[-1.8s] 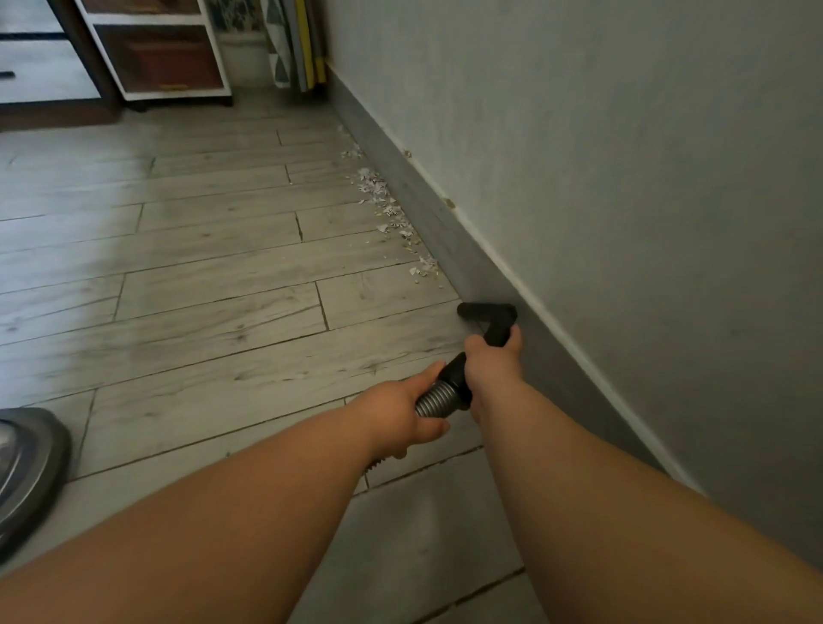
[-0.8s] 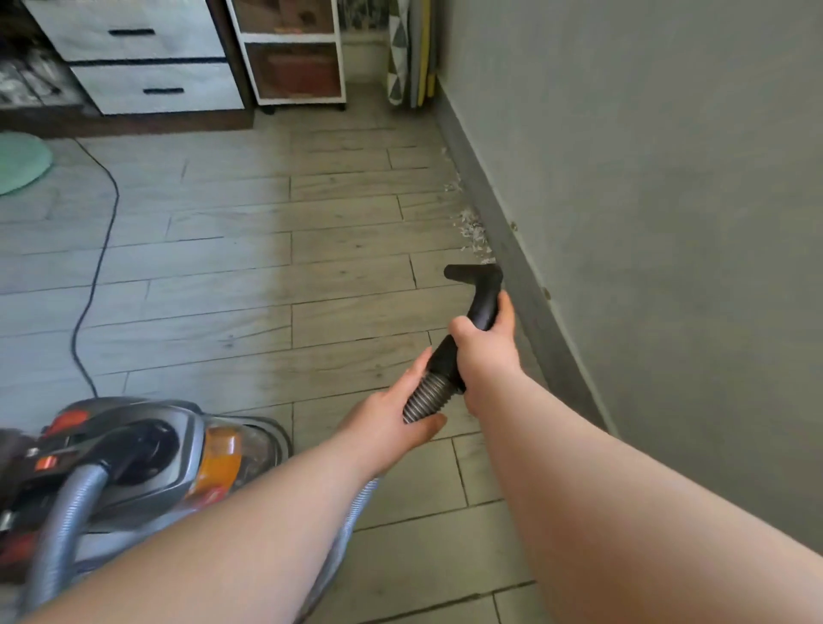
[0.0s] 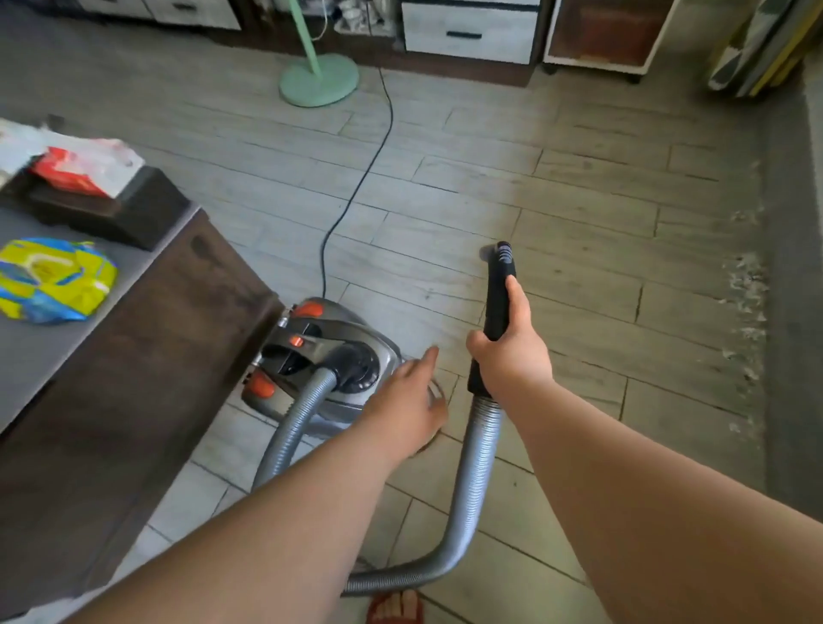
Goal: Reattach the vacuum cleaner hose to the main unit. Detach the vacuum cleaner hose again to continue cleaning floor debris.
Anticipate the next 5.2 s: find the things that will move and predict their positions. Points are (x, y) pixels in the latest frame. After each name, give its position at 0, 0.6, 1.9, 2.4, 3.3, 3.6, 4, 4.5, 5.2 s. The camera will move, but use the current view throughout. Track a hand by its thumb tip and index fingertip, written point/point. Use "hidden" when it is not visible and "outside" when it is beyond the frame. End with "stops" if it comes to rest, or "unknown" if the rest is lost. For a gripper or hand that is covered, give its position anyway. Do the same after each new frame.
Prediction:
grey ribbed vacuum hose with black nozzle: (486, 392) (426, 385) (604, 291) (695, 296) (799, 454) (763, 486) (735, 526) (728, 508) (727, 516)
grey and orange canister vacuum cleaner: (332, 371) (335, 371) (443, 305) (516, 350) stops
left hand: (443, 394)/(434, 339) (333, 396)/(352, 347) (488, 275)/(483, 252) (659, 254)/(670, 228) outside/(815, 431) (795, 518)/(779, 475) (759, 556)/(768, 526) (737, 532)/(745, 509) (703, 526)/(732, 495)
right hand: (477, 333)/(513, 273) (414, 336)/(440, 286) (584, 248)/(603, 201) (705, 243)/(745, 217) outside outside (801, 529)/outside (786, 511)/outside (774, 506)/(818, 524)

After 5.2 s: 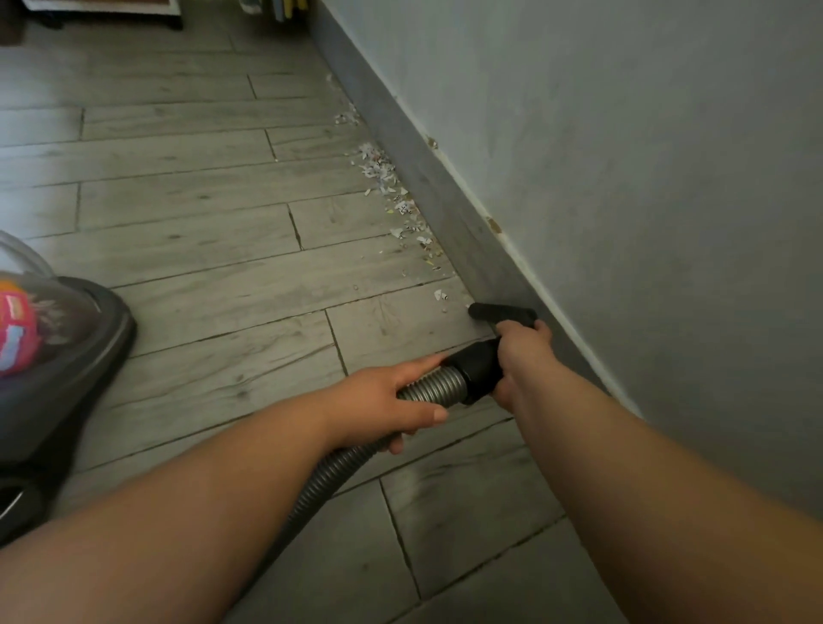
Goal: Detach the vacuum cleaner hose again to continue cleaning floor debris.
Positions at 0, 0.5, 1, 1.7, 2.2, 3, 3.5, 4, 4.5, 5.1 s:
grey ribbed vacuum hose with black nozzle: (468, 377) (430, 408) (423, 396) (431, 381) (436, 377) (444, 359) (442, 347) (438, 349) (410, 349) (376, 351)
left hand: (449, 413)/(452, 347) (410, 444)/(417, 374) (405, 427)/(411, 363) (421, 409)/(420, 353) (429, 406)/(426, 353) (441, 394)/(431, 331) (423, 396)/(424, 321) (411, 400)/(420, 319) (379, 404)/(394, 320) (351, 416)/(358, 322)
right hand: (494, 330)/(531, 320) (472, 353)/(507, 342) (455, 347)/(499, 334) (458, 342)/(503, 327) (466, 340)/(510, 323) (468, 323)/(512, 309) (464, 313)/(505, 299) (458, 310)/(498, 296) (426, 308)/(466, 293) (389, 305)/(423, 287)

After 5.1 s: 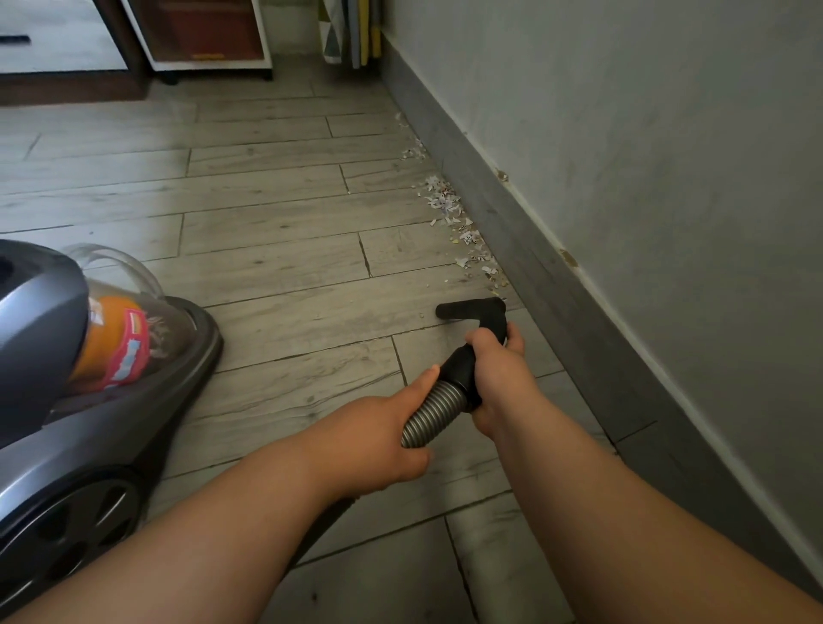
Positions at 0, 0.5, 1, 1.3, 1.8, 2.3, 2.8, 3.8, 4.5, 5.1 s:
grey ribbed vacuum hose with black nozzle: (455, 385) (412, 381) (355, 357) (345, 350) (451, 367) (550, 380) (563, 370) (492, 391) (536, 421) (536, 390)
left hand: (434, 452)/(441, 356) (390, 456)/(395, 356) (348, 432)/(330, 338) (335, 423)/(320, 329) (436, 435)/(436, 338) (531, 436)/(536, 349) (551, 425)/(549, 339) (467, 457)/(478, 357) (505, 479)/(526, 386) (522, 457)/(527, 365)
right hand: (469, 338)/(501, 320) (422, 333)/(453, 313) (348, 310)/(378, 288) (331, 312)/(347, 306) (454, 324)/(470, 311) (560, 335)/(591, 322) (568, 323)/(596, 310) (497, 345)/(516, 330) (558, 372)/(600, 362) (539, 356)/(600, 344)

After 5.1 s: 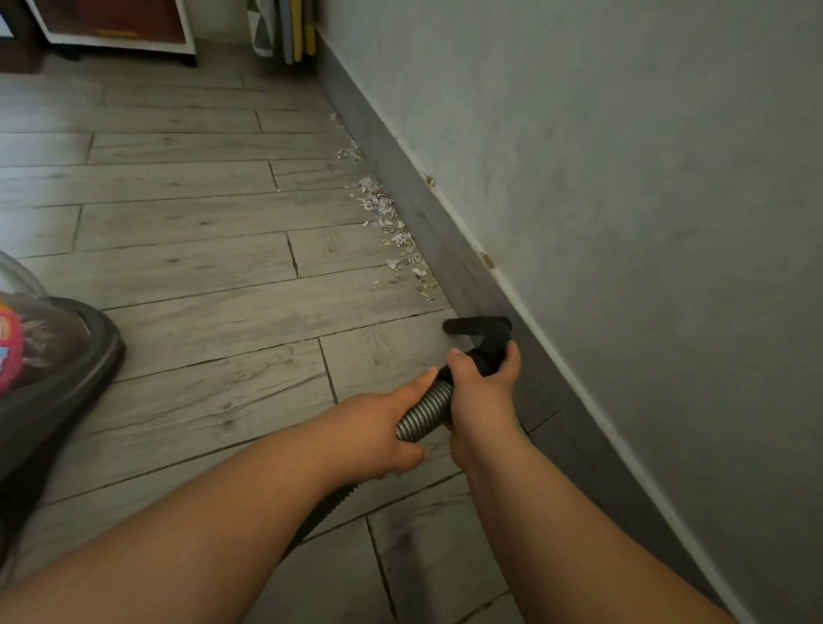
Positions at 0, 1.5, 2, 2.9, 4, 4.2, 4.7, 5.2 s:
grey ribbed vacuum hose with black nozzle: (446, 385) (437, 352) (436, 344) (422, 335) (437, 352) (439, 349) (418, 345) (432, 347)
left hand: (430, 449)/(437, 361) (406, 426)/(425, 354) (410, 414)/(425, 347) (402, 404)/(412, 337) (413, 428)/(426, 355) (414, 423)/(429, 348) (389, 419)/(408, 344) (406, 415)/(422, 345)
right hand: (450, 352)/(507, 340) (443, 327)/(486, 302) (442, 323)/(483, 295) (424, 311)/(463, 282) (442, 327)/(479, 293) (444, 322)/(481, 291) (423, 318)/(460, 287) (441, 321)/(481, 289)

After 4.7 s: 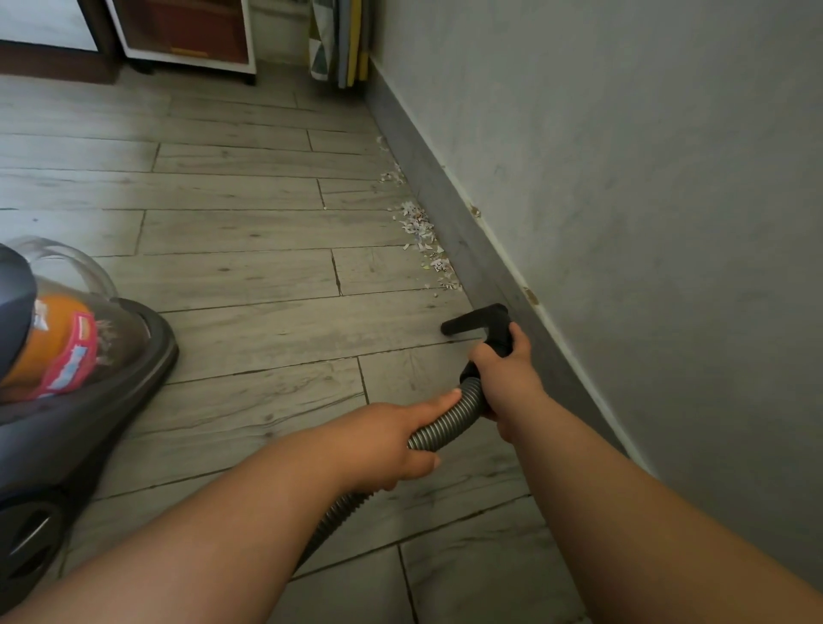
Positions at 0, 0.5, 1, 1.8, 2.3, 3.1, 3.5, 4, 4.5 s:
grey ribbed vacuum hose with black nozzle: (472, 381) (483, 383) (488, 359) (504, 349) (495, 335) (504, 337) (508, 351) (497, 335) (451, 350)
left hand: (445, 455)/(467, 381) (457, 451)/(477, 381) (460, 426)/(471, 354) (487, 414)/(486, 347) (488, 403)/(481, 337) (495, 407)/(492, 339) (496, 416)/(494, 353) (488, 399)/(482, 338) (433, 423)/(437, 351)
right hand: (476, 354)/(511, 324) (492, 357)/(531, 327) (489, 333)/(524, 303) (499, 323)/(529, 292) (487, 311)/(508, 277) (496, 315)/(518, 283) (504, 324)/(530, 290) (492, 309)/(517, 277) (447, 325)/(473, 292)

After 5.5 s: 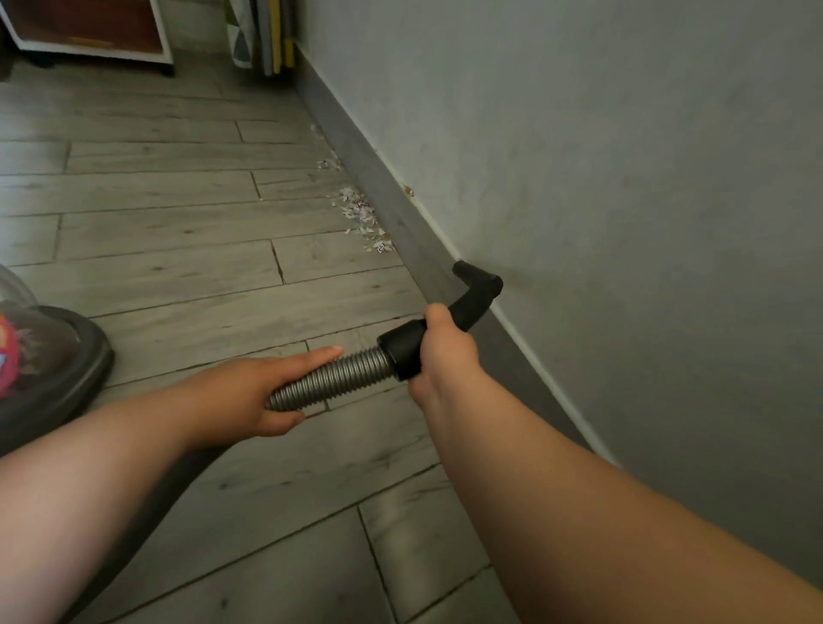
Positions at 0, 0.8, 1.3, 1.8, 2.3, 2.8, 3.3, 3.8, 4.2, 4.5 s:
grey ribbed vacuum hose with black nozzle: (392, 356) (398, 386) (387, 378) (402, 362) (393, 310) (378, 263) (376, 229) (385, 254) (386, 304) (397, 359)
left hand: (310, 416)/(346, 342) (302, 427)/(342, 364) (291, 421)/(333, 365) (312, 403)/(347, 340) (322, 363)/(341, 291) (325, 314)/(337, 252) (337, 284)/(341, 232) (335, 309)/(350, 254) (304, 343)/(345, 293) (302, 380)/(350, 344)
right hand: (415, 313)/(418, 322) (425, 342)/(430, 348) (416, 337)/(423, 344) (428, 324)/(429, 331) (415, 270)/(418, 283) (392, 225)/(396, 239) (382, 190)/(390, 206) (391, 214)/(399, 230) (410, 263)/(414, 281) (431, 313)/(425, 328)

